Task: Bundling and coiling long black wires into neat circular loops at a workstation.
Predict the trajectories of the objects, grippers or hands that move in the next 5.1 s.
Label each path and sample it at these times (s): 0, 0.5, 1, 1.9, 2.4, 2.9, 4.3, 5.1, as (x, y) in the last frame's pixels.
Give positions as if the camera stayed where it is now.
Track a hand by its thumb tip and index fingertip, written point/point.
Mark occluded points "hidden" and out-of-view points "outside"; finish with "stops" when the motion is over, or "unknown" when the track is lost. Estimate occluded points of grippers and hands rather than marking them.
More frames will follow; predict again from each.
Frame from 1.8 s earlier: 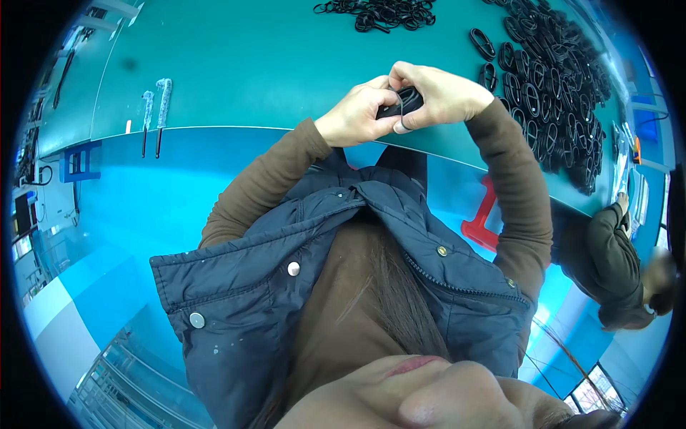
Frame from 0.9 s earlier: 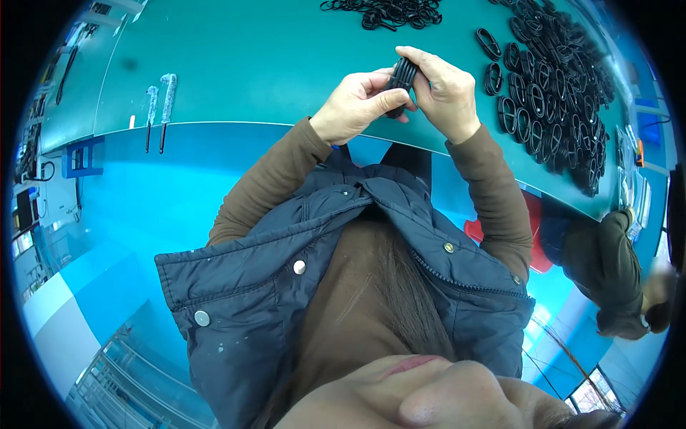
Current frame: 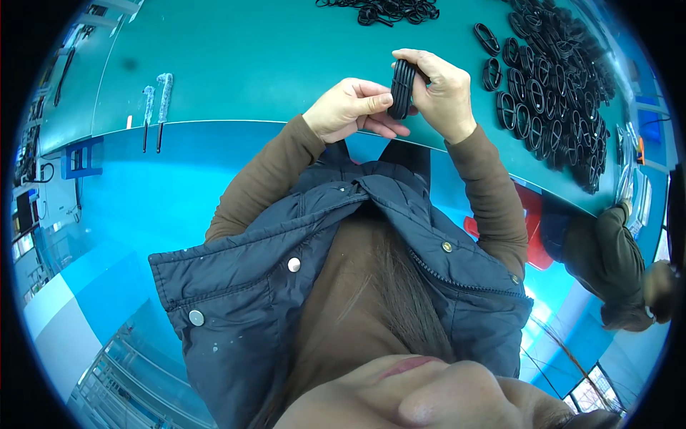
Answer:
coiled black cable: (402, 89) (400, 87) (404, 87) (413, 80) (599, 128) hidden hidden hidden
left hand: (389, 98)/(401, 107) (384, 93)/(401, 100) (390, 103)/(402, 107) (401, 98)/(412, 91) (368, 105)/(372, 99) (369, 99)/(370, 96) (371, 135)/(368, 115) (457, 5)/outside
right hand: (416, 73)/(399, 52) (417, 76)/(402, 57) (416, 71)/(407, 52) (409, 80)/(398, 70) (591, 124)/(603, 135) (554, 106)/(563, 99) outside unknown

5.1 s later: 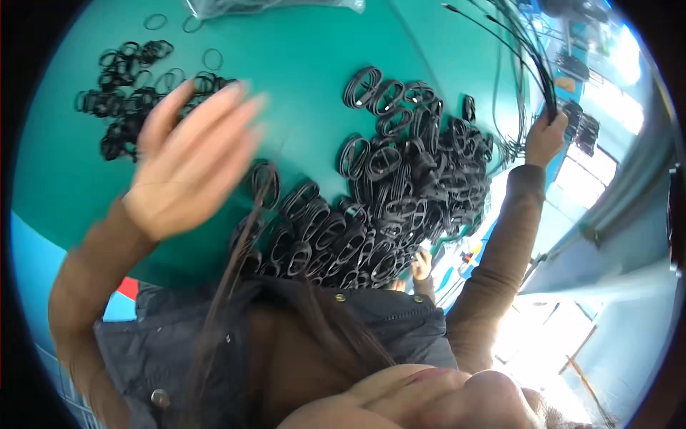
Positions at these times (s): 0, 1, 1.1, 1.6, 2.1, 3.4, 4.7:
bundle of long black cables: (536, 59) outside hidden hidden hidden hidden hidden
pile of black rubber bands: (139, 97) (139, 97) (139, 97) (139, 97) (174, 136) (126, 181) (126, 181)
right hand: (536, 110)/(546, 108) (503, 201)/(524, 190) (372, 193)/(386, 179) (300, 12)/(337, 24) (273, 47)/(305, 52) (197, 121)/(194, 110) (228, 81)/(218, 61)

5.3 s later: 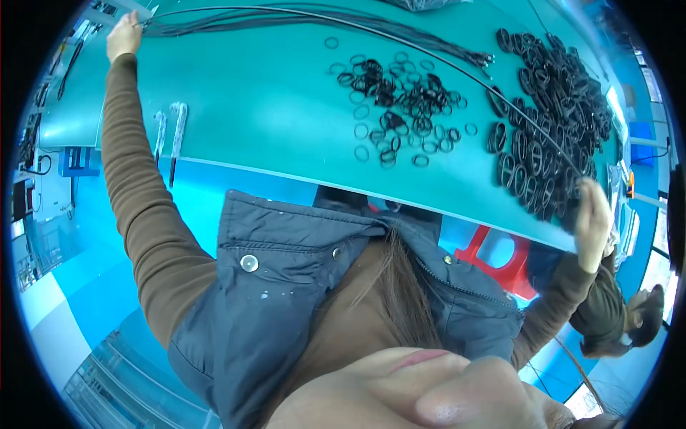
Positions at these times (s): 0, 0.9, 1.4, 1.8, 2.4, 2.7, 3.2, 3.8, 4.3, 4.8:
single black cable: (413, 45) (430, 230) (415, 229) (410, 227) (405, 222) (412, 229) (419, 197) (399, 184) (395, 191) (400, 204)
left hand: (141, 10)/(136, 12) (428, 266)/(434, 290) (426, 205)/(439, 195) (365, 163)/(422, 178) (424, 202)/(438, 189) (427, 238)/(444, 245) (435, 204)/(448, 186) (412, 169)/(436, 160) (422, 203)/(448, 198) (427, 219)/(451, 209)
right hand: (585, 194)/(582, 183) (452, 206)/(449, 198) (439, 240)/(438, 235) (432, 227)/(429, 221) (436, 249)/(435, 243) (440, 202)/(435, 197) (434, 238)/(432, 232) (423, 250)/(418, 243) (417, 238)/(413, 233) (429, 228)/(424, 220)

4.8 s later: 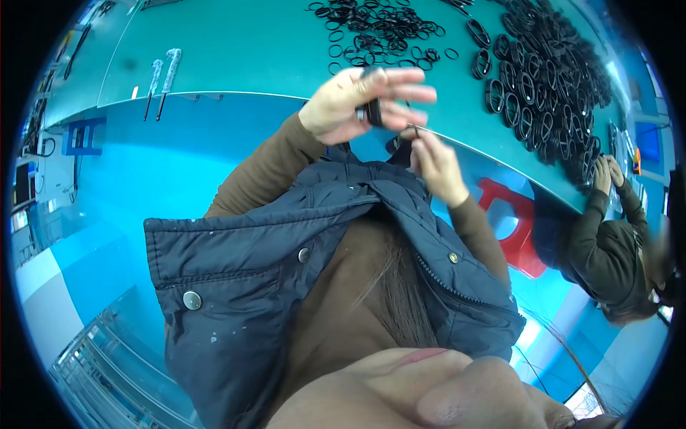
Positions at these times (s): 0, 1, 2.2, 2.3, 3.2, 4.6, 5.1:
single black cable: (372, 105) (392, 115) (408, 105) (407, 105) (423, 83) (404, 100) (402, 104)
left hand: (394, 93)/(427, 97) (409, 112)/(428, 107) (408, 121)/(420, 120) (406, 124)/(419, 122) (422, 105)/(427, 97) (408, 118)/(415, 119) (405, 124)/(411, 122)
right hand: (413, 149)/(406, 140) (434, 90)/(417, 81) (393, 103)/(389, 99) (390, 105)/(389, 99) (404, 71)/(396, 75) (415, 96)/(415, 77) (417, 97)/(414, 85)

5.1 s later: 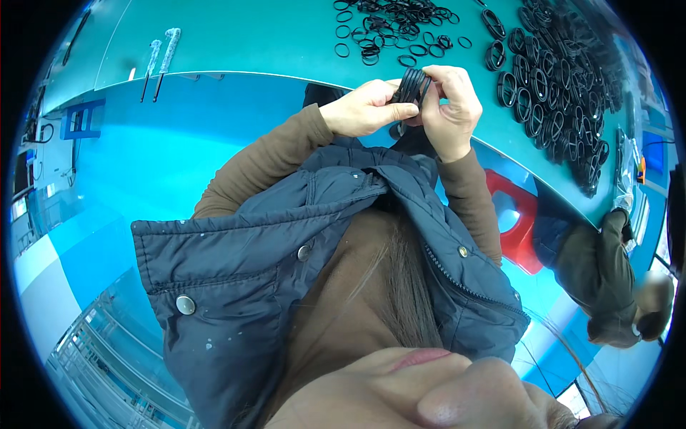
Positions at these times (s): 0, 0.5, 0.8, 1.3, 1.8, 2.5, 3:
single black cable: (412, 90) (407, 90) (412, 88) (408, 89) (391, 60) (416, 61) (410, 69)
black rubber band: (464, 42) (464, 42) (464, 42) (464, 42) (464, 42) (430, 84) (411, 101)
left hand: (413, 111)/(419, 109) (410, 109)/(418, 106) (410, 115)/(418, 111) (402, 115)/(410, 112) (395, 74)/(407, 80) (422, 74)/(429, 79) (412, 81)/(419, 87)
right hand: (427, 84)/(425, 71) (420, 91)/(421, 57) (399, 92)/(395, 65) (388, 83)/(388, 79) (465, 41)/(471, 33) (438, 81)/(431, 83) (426, 105)/(415, 94)

